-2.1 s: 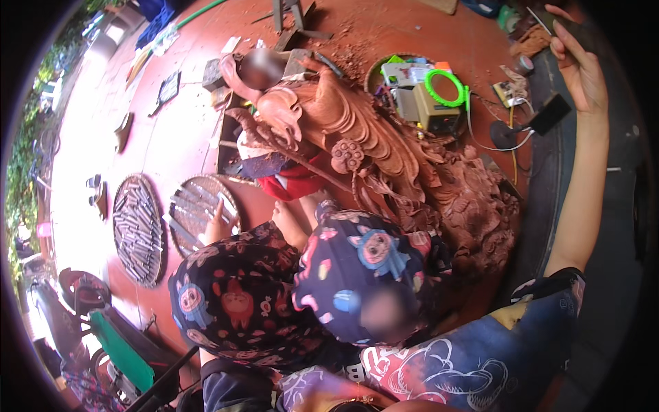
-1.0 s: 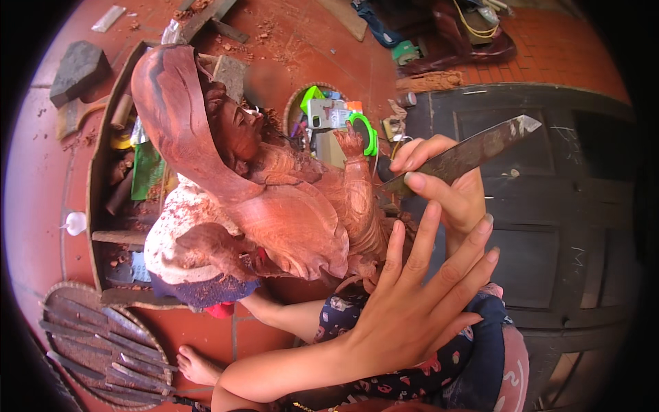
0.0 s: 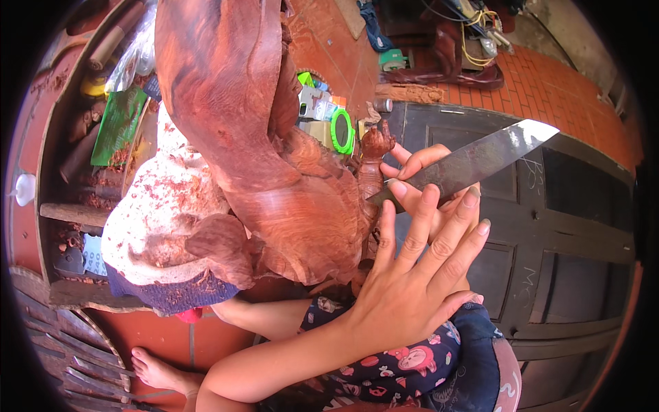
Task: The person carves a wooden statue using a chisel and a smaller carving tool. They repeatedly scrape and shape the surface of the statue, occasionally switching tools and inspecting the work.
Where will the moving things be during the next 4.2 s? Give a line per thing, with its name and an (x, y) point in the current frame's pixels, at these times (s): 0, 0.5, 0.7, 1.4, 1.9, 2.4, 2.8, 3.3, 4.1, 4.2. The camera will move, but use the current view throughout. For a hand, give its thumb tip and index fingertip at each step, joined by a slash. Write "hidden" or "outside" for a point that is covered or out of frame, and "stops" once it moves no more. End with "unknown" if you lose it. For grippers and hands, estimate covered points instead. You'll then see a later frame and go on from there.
flat steel carving blade: (468, 165) (462, 144) (458, 145) (437, 119) (444, 124) (481, 163) (476, 169) (450, 145) (447, 125) (448, 126)
left hand: (465, 299)/(481, 229) (466, 291)/(478, 219) (467, 292)/(477, 214) (472, 283)/(467, 188) (477, 285)/(464, 186) (445, 303)/(402, 223) (447, 300)/(434, 224) (454, 278)/(433, 192) (457, 285)/(415, 192) (456, 280)/(411, 186)
right hand: (393, 180)/(405, 174) (384, 171)/(402, 162) (382, 177)/(398, 168) (380, 184)/(391, 174) (374, 182)/(386, 169) (422, 191)/(430, 163) (429, 178)/(426, 170) (395, 178)/(390, 173) (389, 178)/(387, 170) (389, 175)/(384, 167)

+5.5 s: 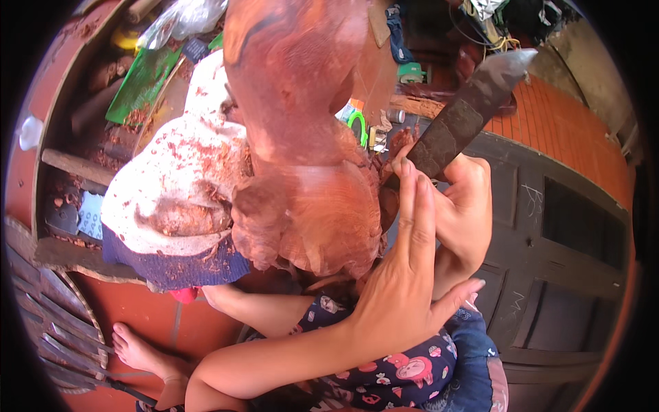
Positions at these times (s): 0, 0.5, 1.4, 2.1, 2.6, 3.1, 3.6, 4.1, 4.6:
flat steel carving blade: (458, 122) (523, 200) (458, 124) (434, 103) (463, 124) (444, 115) (445, 117) (440, 106) (431, 103)
left hand: (469, 285)/(424, 183) (438, 313)/(432, 231) (443, 276)/(398, 199) (430, 269)/(414, 219) (438, 269)/(396, 196) (438, 273)/(398, 197) (440, 274)/(399, 199) (441, 262)/(405, 196) (436, 257)/(412, 196)
right hand: (406, 173)/(412, 161) (469, 189)/(474, 174) (410, 176)/(409, 167) (403, 163)/(403, 148) (406, 168)/(404, 154) (407, 168)/(405, 159) (401, 171)/(399, 152) (406, 159)/(405, 147) (401, 155)/(403, 141)

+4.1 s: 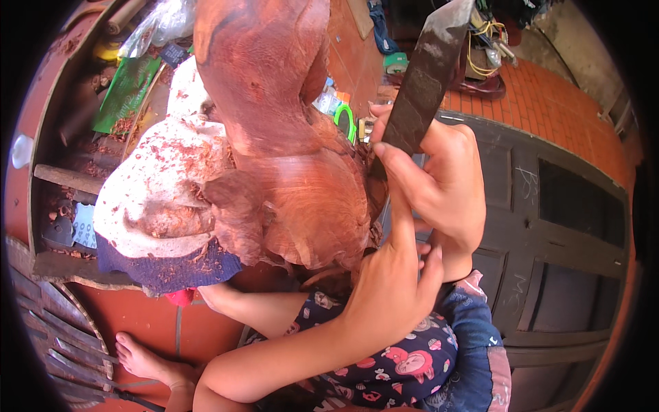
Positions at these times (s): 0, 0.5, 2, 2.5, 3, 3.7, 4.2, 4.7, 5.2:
flat steel carving blade: (420, 93) (411, 91) (411, 96) (405, 85) (391, 78) (482, 149) (442, 118) (422, 99) (434, 92)
left hand: (434, 254)/(392, 189) (429, 249)/(400, 188) (429, 261)/(381, 188) (433, 251)/(383, 183) (428, 245)/(392, 184) (423, 264)/(390, 184) (422, 266)/(379, 194) (431, 262)/(386, 192) (430, 249)/(384, 176)
right hand: (389, 151)/(387, 139) (383, 147)/(385, 132) (385, 158)/(382, 143) (385, 144)/(380, 127) (381, 135)/(387, 131) (415, 164)/(421, 158) (386, 166)/(390, 155) (383, 153)/(387, 145) (382, 148)/(390, 135)

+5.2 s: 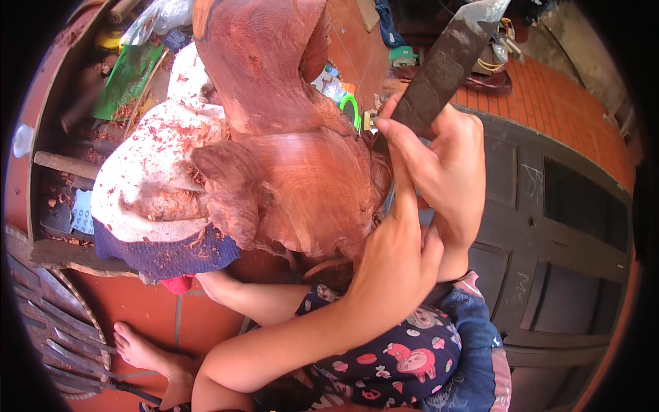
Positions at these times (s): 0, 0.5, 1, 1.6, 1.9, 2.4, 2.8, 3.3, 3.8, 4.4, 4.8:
flat steel carving blade: (438, 77) (464, 117) (451, 111) (451, 103) (449, 99) (442, 90) (452, 94) (469, 156) (462, 115) (400, 87) (401, 81)
left hand: (433, 238)/(387, 162) (433, 266)/(422, 183) (453, 254)/(432, 162) (463, 250)/(434, 156) (460, 239)/(424, 141) (468, 246)/(418, 144) (471, 251)/(422, 143) (442, 288)/(452, 200) (455, 295)/(468, 213) (454, 281)/(455, 198) unknown
right hand: (385, 133)/(393, 121) (405, 144)/(410, 124) (384, 151)/(389, 142) (389, 148)/(395, 143) (387, 143)/(392, 139) (387, 142)/(390, 136) (390, 140)/(393, 134) (408, 173)/(410, 165) (404, 174)/(396, 155) (376, 165)/(389, 153) (373, 149)/(389, 143)

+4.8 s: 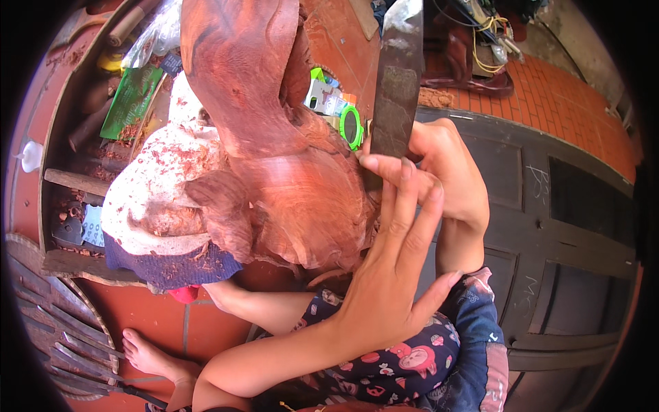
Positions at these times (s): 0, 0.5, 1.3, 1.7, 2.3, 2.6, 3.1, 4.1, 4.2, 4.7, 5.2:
flat steel carving blade: (395, 95) (466, 129) (472, 181) (457, 203) (459, 173) (467, 164) (467, 152) (479, 165) (474, 165) (467, 148) (461, 159)
right hand: (369, 164)/(386, 157) (407, 169)/(410, 158) (403, 199)/(398, 184) (408, 203)/(403, 185) (411, 180)/(403, 167) (409, 181)/(400, 167) (400, 172)/(392, 159) (463, 169)/(443, 157) (455, 173)/(437, 161) (415, 171)/(409, 159) (398, 175)/(403, 163)

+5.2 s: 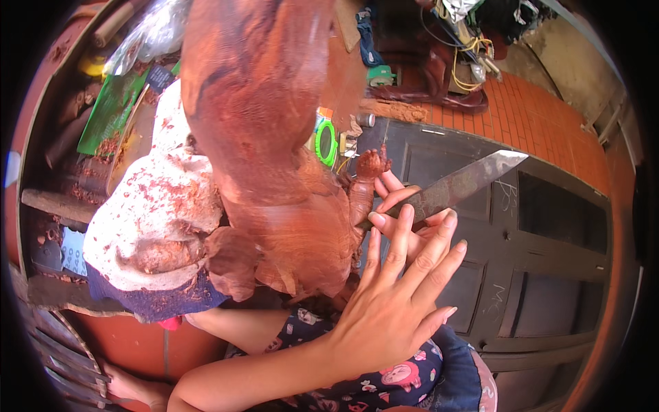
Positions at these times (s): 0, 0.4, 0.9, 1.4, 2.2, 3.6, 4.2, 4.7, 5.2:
flat steel carving blade: (448, 191) (448, 160) (447, 163) (450, 154) (454, 226) (456, 176) (434, 189) (406, 168) (417, 167)
left hand: (450, 314)/(460, 245) (450, 263)/(444, 186) (457, 288)/(438, 200) (463, 272)/(416, 172) (440, 326)/(451, 250) (440, 305)/(434, 232) (428, 287)/(454, 246) (406, 263)/(435, 205) (404, 269)/(426, 203)
right hand: (387, 204)/(392, 192) (393, 207)/(398, 194) (394, 222)/(399, 206) (401, 215)/(407, 197) (395, 210)/(391, 205) (406, 198)/(402, 185) (405, 202)/(398, 187) (376, 194)/(369, 192) (385, 179)/(373, 186)

